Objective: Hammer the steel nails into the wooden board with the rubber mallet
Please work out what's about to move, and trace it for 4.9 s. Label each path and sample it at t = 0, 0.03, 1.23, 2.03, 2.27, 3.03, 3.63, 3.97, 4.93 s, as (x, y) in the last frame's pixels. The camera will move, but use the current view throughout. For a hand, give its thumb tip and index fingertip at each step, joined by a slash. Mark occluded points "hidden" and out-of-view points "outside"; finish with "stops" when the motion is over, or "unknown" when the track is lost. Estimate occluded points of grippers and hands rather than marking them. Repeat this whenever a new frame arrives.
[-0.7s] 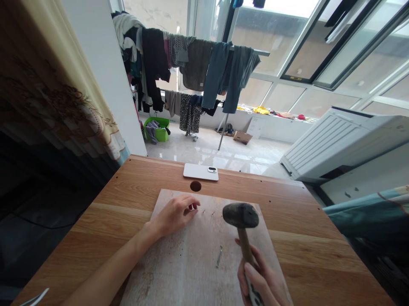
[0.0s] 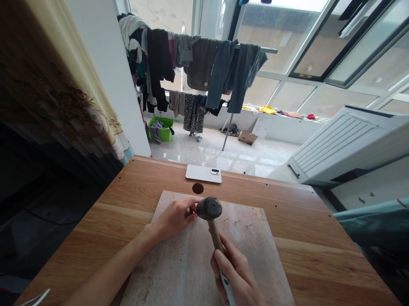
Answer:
black rubber mallet: (217, 239) (217, 239) (214, 242) (250, 234) (248, 234) (237, 234) (237, 234) (237, 234) (215, 241)
left hand: (193, 214)/(202, 207) (194, 214)/(202, 206) (192, 214)/(201, 207) (229, 280)/(226, 278) (226, 284)/(222, 283) (177, 211)/(189, 214) (185, 209)/(187, 210) (188, 209)/(190, 211) (191, 214)/(190, 212)
right hand: (217, 248)/(208, 232) (218, 248)/(209, 231) (213, 251)/(206, 231) (250, 234)/(242, 216) (247, 235)/(238, 217) (237, 236)/(230, 219) (236, 237)/(228, 220) (236, 238)/(228, 219) (214, 249)/(206, 229)

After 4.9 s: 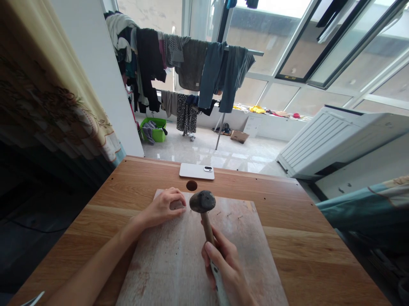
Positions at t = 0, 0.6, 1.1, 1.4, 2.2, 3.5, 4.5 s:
black rubber mallet: (208, 233) (204, 233) (197, 235) (196, 235) (219, 228) (231, 225) (230, 225)
steel nail: (212, 266) (212, 266) (212, 266) (212, 266) (212, 266) (172, 206) (177, 208)
left hand: (186, 210)/(184, 208) (185, 209)/(184, 209) (184, 207)/(185, 208) (183, 207)/(184, 209) (186, 211)/(182, 205) (165, 207)/(169, 212) (176, 208)/(179, 213)
right hand: (207, 239)/(200, 223) (201, 241)/(195, 221) (194, 245)/(190, 224) (194, 246)/(189, 227) (217, 232)/(209, 218) (228, 226)/(222, 227) (227, 227)/(219, 221)

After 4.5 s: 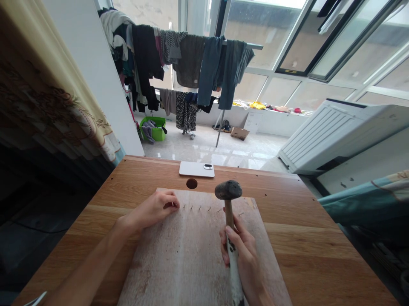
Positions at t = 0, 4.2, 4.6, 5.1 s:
black rubber mallet: (230, 222) (345, 281) stops
pale wooden board: (203, 246) (294, 265) (302, 264) (232, 249)
steel nail: (177, 207) (263, 211) stops
left hand: (176, 206)/(179, 211) (243, 257)/(250, 246) (249, 272)/(263, 259) (179, 259)/(186, 251)
right hand: (227, 224)/(219, 218) (373, 294)/(355, 272) (382, 287)/(373, 276) (320, 289)/(308, 272)

